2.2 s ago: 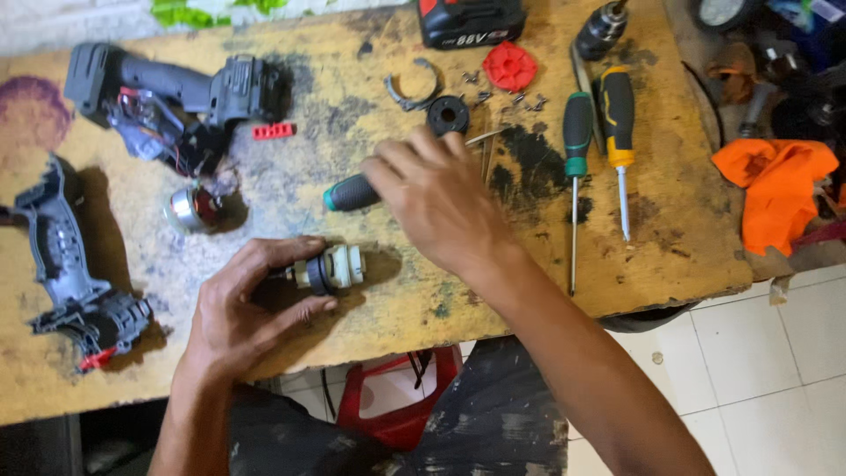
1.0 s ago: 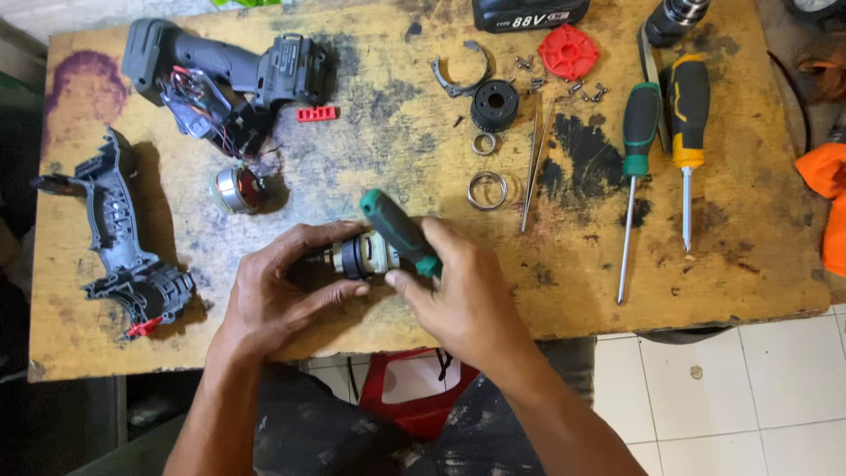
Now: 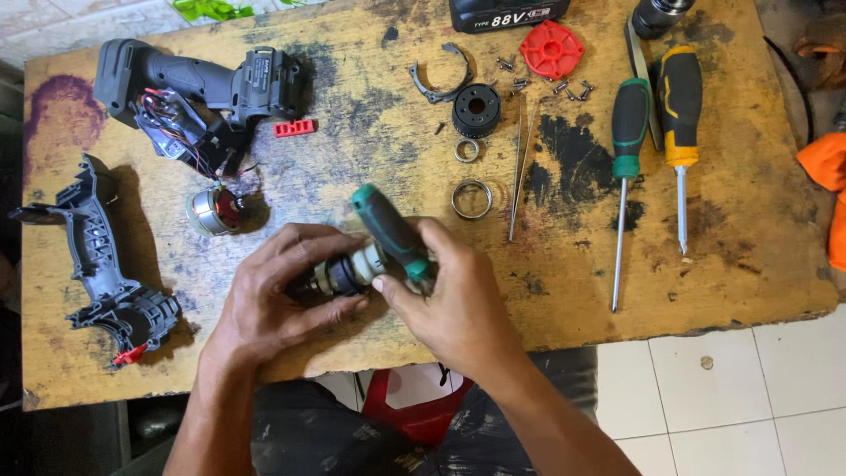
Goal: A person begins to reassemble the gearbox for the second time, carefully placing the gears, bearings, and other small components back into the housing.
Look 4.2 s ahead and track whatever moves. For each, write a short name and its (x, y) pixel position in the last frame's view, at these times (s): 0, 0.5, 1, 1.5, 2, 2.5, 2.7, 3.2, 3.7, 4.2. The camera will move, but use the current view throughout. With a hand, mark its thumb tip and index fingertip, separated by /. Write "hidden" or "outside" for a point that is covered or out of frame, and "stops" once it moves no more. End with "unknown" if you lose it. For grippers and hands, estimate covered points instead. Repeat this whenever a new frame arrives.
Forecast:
black and white gearbox assembly: (346, 271) (349, 266) (344, 267) (348, 265) (351, 264) (341, 276) (332, 284) stops
green and black flathead screwdriver: (416, 267) (537, 243) (534, 321) (489, 321) (522, 279) (518, 261) (511, 269) (504, 258) (496, 258) (494, 251)
left hand: (363, 306)/(359, 241) (351, 302)/(358, 246) (359, 302)/(354, 244) (363, 295)/(363, 235) (365, 293)/(360, 235) (354, 305)/(360, 242) (344, 317)/(356, 248) (355, 314)/(354, 252) stops
right hand: (381, 286)/(392, 250) (591, 249)/(496, 250) (476, 283)/(446, 251) (413, 288)/(410, 283) (425, 264)/(417, 253) (422, 266)/(425, 257) (429, 270)/(411, 261) (421, 262)/(407, 254) (414, 263)/(400, 255) (406, 261)/(393, 255)

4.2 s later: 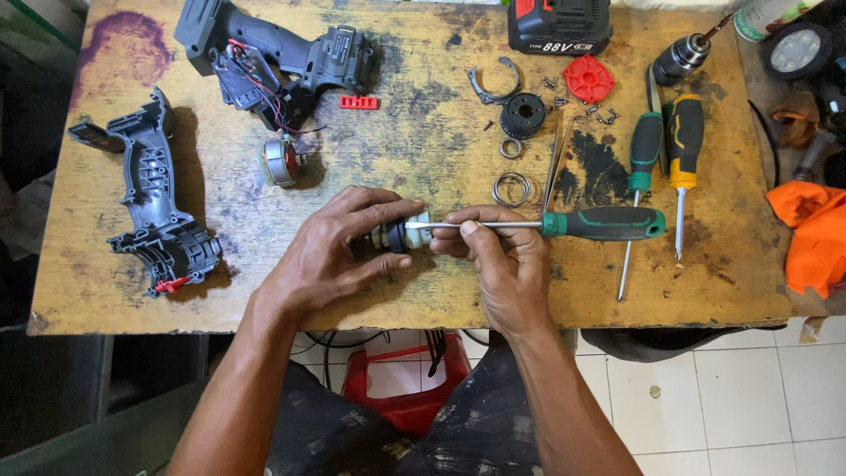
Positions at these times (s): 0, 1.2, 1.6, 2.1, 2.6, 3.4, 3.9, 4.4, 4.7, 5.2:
green and black flathead screwdriver: (545, 223) (429, 281) (425, 292) (424, 301) (418, 306) (417, 298) (417, 299) (411, 291) (407, 292) (444, 306)
left hand: (416, 264)/(421, 207) (412, 252)/(412, 194) (399, 258)/(412, 200) (391, 263)/(411, 201) (384, 267)/(404, 203) (388, 273)/(393, 200) (392, 271)/(393, 207) (411, 257)/(406, 196) (424, 259)/(406, 193) (428, 257)/(410, 190)
right hand: (465, 224)/(451, 219) (429, 244)/(433, 205) (415, 259)/(434, 207) (409, 265)/(425, 221) (403, 265)/(417, 228) (405, 263)/(418, 223) (405, 264)/(418, 226) (409, 254)/(427, 228) (409, 249)/(426, 232) (428, 268)/(435, 233)

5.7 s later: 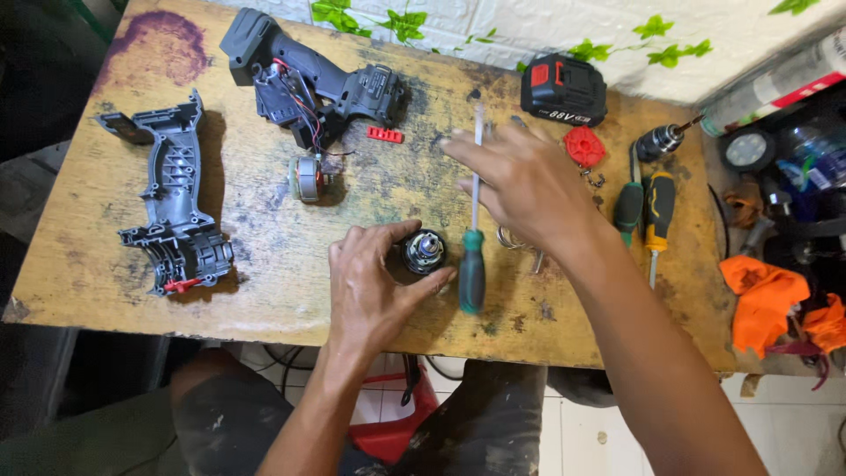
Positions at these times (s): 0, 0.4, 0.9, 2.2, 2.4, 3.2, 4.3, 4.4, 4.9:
black and white gearbox assembly: (423, 253) (423, 256) (421, 257) (408, 261) (410, 258) (409, 252) stops
green and black flathead screwdriver: (475, 227) (442, 199) (430, 200) stops
left hand: (446, 281)/(418, 225) (450, 282)/(412, 232) (439, 287)/(412, 241) (415, 277)/(389, 256) (410, 276)/(388, 257) (419, 282)/(399, 223) (417, 275)/(407, 229) stops
right hand: (473, 185)/(457, 156) (430, 144)/(410, 143) (421, 278)/(405, 235) (416, 279)/(385, 244) (413, 280)/(387, 241) (410, 280)/(393, 214) (407, 275)/(388, 239) (408, 262)/(398, 243) (415, 248)/(407, 245)

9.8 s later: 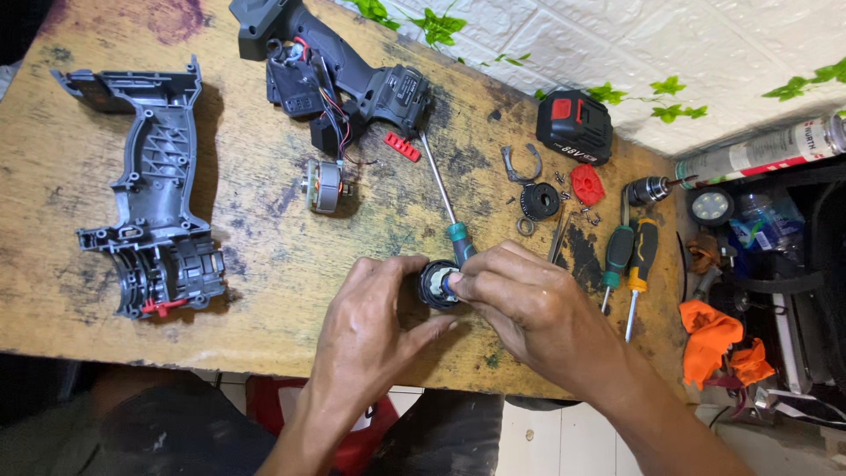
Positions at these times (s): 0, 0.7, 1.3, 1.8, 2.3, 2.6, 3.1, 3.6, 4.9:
black and white gearbox assembly: (440, 286) (443, 282) (450, 287) (454, 286) (448, 286) (447, 283) (448, 281) (445, 284) (467, 285)
left hand: (458, 323)/(424, 270) (455, 314)/(438, 256) (443, 316)/(443, 258) (453, 317)/(434, 269) (432, 310)/(421, 269) (438, 307)/(425, 270) (443, 304)/(422, 279) (424, 298)/(417, 271) (431, 313)/(441, 252)
right hand: (463, 298)/(457, 286) (472, 291)/(463, 286) (454, 324)/(467, 281) (462, 320)/(470, 282) (434, 320)/(469, 280) (437, 308)/(471, 280) (438, 305)/(468, 278) (434, 307)/(470, 277) (474, 313)/(475, 277)

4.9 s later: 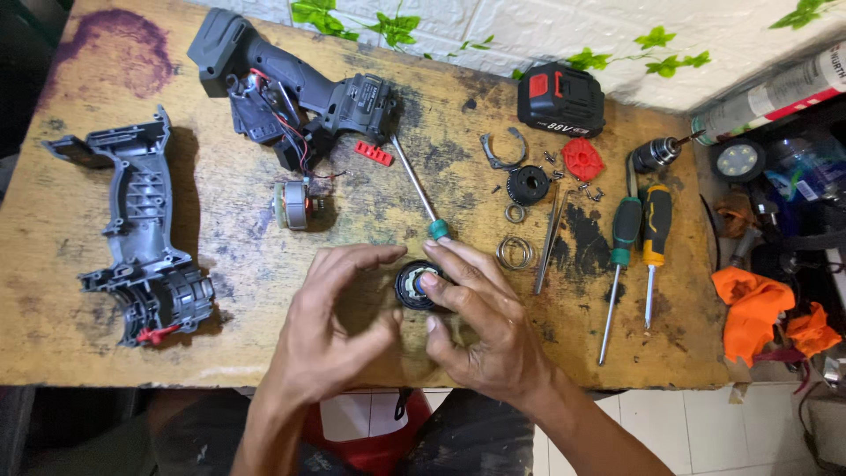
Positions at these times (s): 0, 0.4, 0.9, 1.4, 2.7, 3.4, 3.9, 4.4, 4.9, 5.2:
black and white gearbox assembly: (419, 286) (414, 292) (411, 290) (413, 291) (426, 295) (426, 299) (429, 301) (430, 297) stops
green and black flathead screwdriver: (435, 221) (435, 221) (435, 221) (435, 221) (578, 291) (461, 262) (471, 257) (519, 248) (643, 392) (607, 379)
left hand: (390, 318)/(397, 255) (421, 299)/(431, 264) (423, 297)/(432, 276) (425, 300)/(426, 282) (428, 303)/(437, 282) (420, 298)/(431, 287) (439, 294)/(434, 297) (439, 294)/(429, 298) (440, 288)/(434, 279) (434, 289)/(436, 277)
right hand: (432, 313)/(422, 278) (462, 300)/(423, 288) (459, 294)/(421, 282) (445, 294)/(422, 276) (528, 287)/(542, 271) (441, 288)/(447, 282) (439, 280)/(444, 272) (477, 263)/(494, 257) outside/(661, 385) (834, 450)/(636, 403)

